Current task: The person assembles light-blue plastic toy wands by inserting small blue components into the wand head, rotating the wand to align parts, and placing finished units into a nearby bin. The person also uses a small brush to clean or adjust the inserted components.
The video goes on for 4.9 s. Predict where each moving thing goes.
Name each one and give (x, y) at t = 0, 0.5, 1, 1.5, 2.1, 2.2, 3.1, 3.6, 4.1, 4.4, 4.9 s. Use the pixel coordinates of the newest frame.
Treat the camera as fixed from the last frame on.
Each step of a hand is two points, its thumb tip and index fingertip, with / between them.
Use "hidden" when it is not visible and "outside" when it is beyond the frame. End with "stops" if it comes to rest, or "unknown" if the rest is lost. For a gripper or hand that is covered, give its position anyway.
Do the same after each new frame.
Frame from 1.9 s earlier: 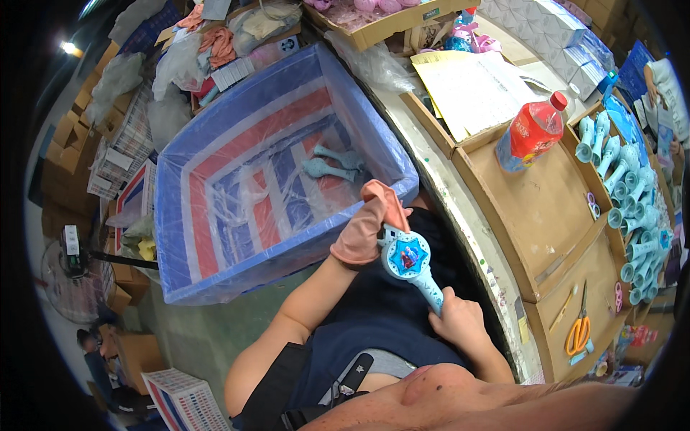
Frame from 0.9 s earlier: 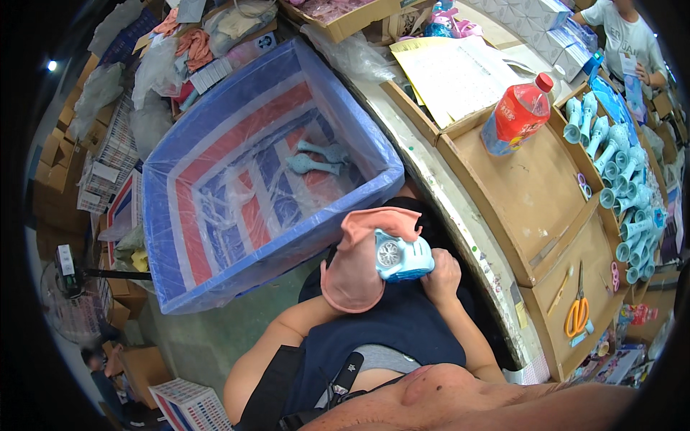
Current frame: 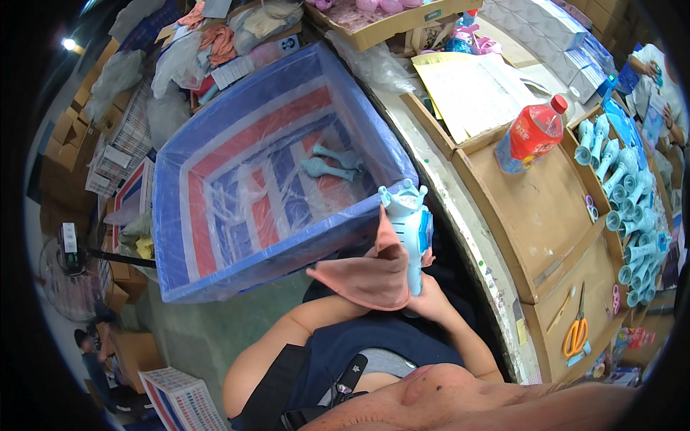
light-blue toy wand with crown: (411, 235) (420, 246) (470, 233) (480, 235) (478, 235) (477, 234) (466, 245) (473, 244) (471, 243) (484, 244) (438, 262)
pink cloth: (372, 273) (383, 240) (401, 283) (413, 283) (410, 278) (410, 281) (407, 279) (416, 279) (406, 293) (402, 278) (394, 253)
left hand: (393, 209)/(419, 211) (433, 245)/(432, 214) (429, 297)/(437, 287) (445, 287)/(442, 294) (445, 268)/(438, 285) (451, 277)/(439, 299) (438, 289)/(435, 286) (447, 277)/(448, 271) (446, 308)/(444, 300) (436, 273)/(439, 283) (407, 207)/(453, 220)
right hand: (393, 295)/(393, 278) (450, 235)/(454, 214) (498, 193)/(489, 179) (516, 204)/(505, 181) (520, 227)/(485, 206) (519, 226)/(484, 205) (481, 246)/(486, 225) (510, 249)/(468, 223) (508, 249)/(462, 225) (504, 260)/(455, 251) (451, 277)/(426, 265)

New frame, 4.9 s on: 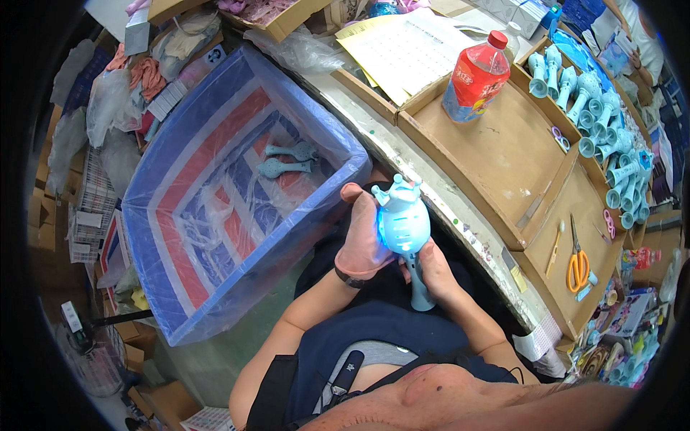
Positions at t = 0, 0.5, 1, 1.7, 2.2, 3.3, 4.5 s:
light-blue toy wand with crown: (406, 234) (400, 231) (410, 249) (577, 82) (566, 63) stops
pink cloth: (361, 235) (354, 229) (369, 240) (373, 223) (376, 215) (376, 225) (210, 242)
plastic bottle with red label and cap: (477, 79) (477, 79) (477, 79) (477, 79) (477, 79) (421, 131) (480, 71)
left hand: (361, 186)/(413, 186) (378, 193)/(404, 182) (374, 230)/(369, 229) (380, 190)/(392, 205) (374, 188)/(382, 191) (379, 183)/(386, 167) (210, 225)/(215, 225)
right hand: (426, 245)/(399, 238) (400, 263)/(400, 227) (391, 263)/(398, 236) (571, 100)/(571, 109) (547, 75)/(565, 73) (429, 160)/(401, 171) (354, 95)/(343, 83)

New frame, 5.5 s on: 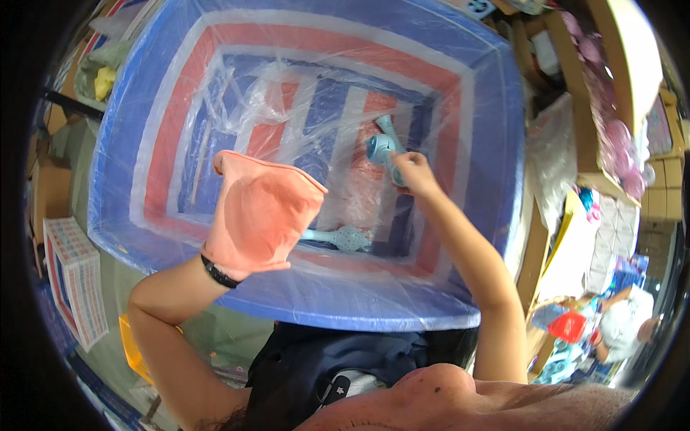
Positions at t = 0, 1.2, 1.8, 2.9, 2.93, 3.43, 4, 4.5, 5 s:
light-blue toy wand with crown: (385, 154) (452, 341) (462, 305) (442, 336) (441, 334) (442, 345) (476, 376) (480, 380) (509, 390)
pink cloth: (260, 212) (462, 366) (421, 351) (428, 355) (423, 350) (435, 375) (444, 360) (439, 347) (410, 326)
left hand: (311, 238)/(295, 208) (488, 368)/(498, 357) (485, 326)/(492, 323) (436, 385)/(468, 342) (429, 377)/(469, 342) (457, 392)/(468, 361) (478, 333)/(490, 350) (458, 317)/(486, 332) (425, 307)/(447, 321)
right hand: (395, 157)/(396, 160) (410, 360)/(420, 353) (413, 341)/(427, 340) (399, 376)/(411, 362) (397, 379)/(409, 364) (404, 381)/(418, 368) (452, 420)/(442, 415) (461, 419)/(453, 421) (462, 423)/(459, 415)

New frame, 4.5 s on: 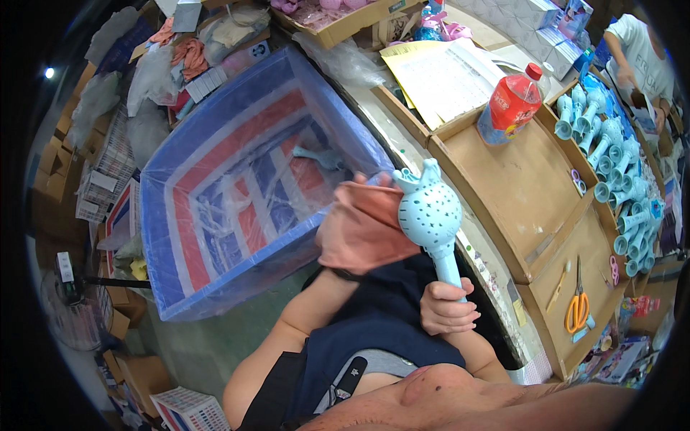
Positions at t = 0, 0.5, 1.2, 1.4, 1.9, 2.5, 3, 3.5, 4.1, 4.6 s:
light-blue toy wand with crown: (433, 224) (499, 209) (404, 246) (409, 259) (407, 266) (408, 267) (423, 266) (419, 271) (413, 272) (406, 227)
pink cloth: (363, 226) (352, 235) (351, 218) (355, 229) (363, 235) (361, 238) (368, 266) (358, 266) (360, 244) (366, 245)
left hand: (353, 194)/(391, 184) (350, 213)/(382, 210) (401, 215)/(399, 194) (406, 220)/(402, 209) (400, 222)/(397, 221) (397, 226)/(395, 227) (421, 255)/(428, 243) (409, 247)/(422, 239) (395, 215)/(400, 223) (371, 183)/(415, 199)
right hand: (479, 287)/(468, 294) (485, 289)/(475, 284) (409, 287)/(421, 277) (418, 303)/(430, 292) (419, 310)/(432, 299) (423, 311)/(435, 299) (425, 275)/(433, 263) (427, 270)/(435, 262) (420, 324)/(421, 310) (394, 283)/(398, 269)

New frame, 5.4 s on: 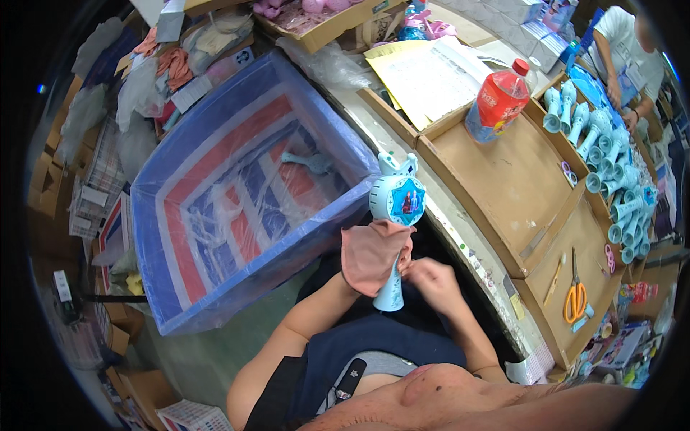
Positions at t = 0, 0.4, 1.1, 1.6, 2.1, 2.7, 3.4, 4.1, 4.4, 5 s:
light-blue toy wand with crown: (396, 214) (452, 219) (426, 239) (425, 250) (419, 238) (442, 240) (431, 253) (432, 269) stops
pink cloth: (373, 254) (404, 283) (389, 263) (387, 268) (392, 256) (404, 256) (387, 271) (386, 274) (378, 272) (389, 280)
thin dark metal tool: hidden hidden hidden hidden hidden hidden (510, 245) (479, 275) (471, 268) (463, 273)
left hand: (410, 234)/(412, 235) (440, 282)/(438, 277) (409, 234)/(425, 252) (412, 238)/(424, 271) (416, 217)/(418, 251) (439, 259)/(428, 272) (418, 276)/(431, 283) (424, 281)/(416, 278) (416, 286)/(416, 280) (430, 279)/(429, 285)
right hand: (414, 265)/(406, 263) (461, 210)/(467, 189) (443, 231)/(446, 216) (565, 269)/(568, 270) (614, 307)/(613, 309) (633, 374)/(634, 377) (525, 240)/(527, 233) (485, 282)/(485, 274) (477, 275)/(479, 272) (477, 283)/(482, 279)

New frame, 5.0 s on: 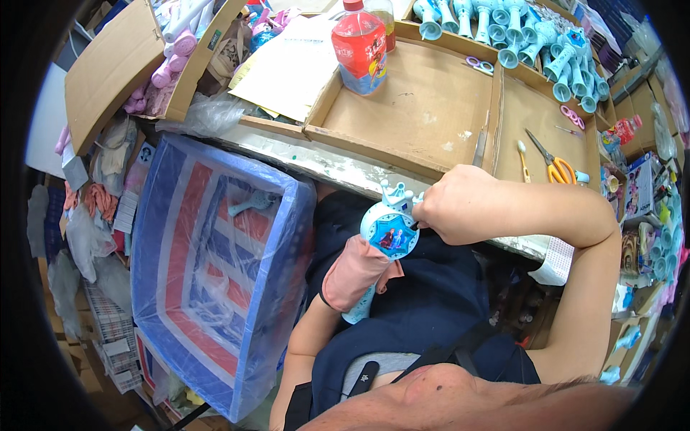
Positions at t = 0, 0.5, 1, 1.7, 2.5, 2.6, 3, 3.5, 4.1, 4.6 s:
light-blue toy wand with crown: (385, 240) (386, 244) (385, 245) (379, 241) (382, 244) (380, 245) (381, 245) (381, 243) (380, 244) (374, 252)
pink cloth: (355, 272) (354, 273) (353, 274) (348, 272) (351, 274) (349, 275) (349, 276) (348, 274) (348, 276) (343, 289)
thin dark metal tool: (416, 226) (419, 230) (418, 230) (412, 225) (412, 229) (412, 229) (414, 229) hidden hidden (478, 201)
left hand: (392, 248)/(395, 254) (393, 256)/(392, 240) (389, 255)/(392, 261) (387, 252)/(389, 243) (385, 256)/(393, 247) (383, 258)/(390, 244) (386, 250)/(389, 250) (382, 248)/(387, 260) (385, 247)/(388, 258) (392, 283)/(372, 237)
right hand: (435, 227)/(440, 221) (438, 228)/(433, 225) (432, 230)/(430, 226) (425, 226)/(424, 221) (442, 229)/(438, 224) (430, 230)/(428, 225) (425, 228)/(424, 224) (438, 220)/(435, 219) (440, 224)/(435, 220) (440, 259)/(448, 250)

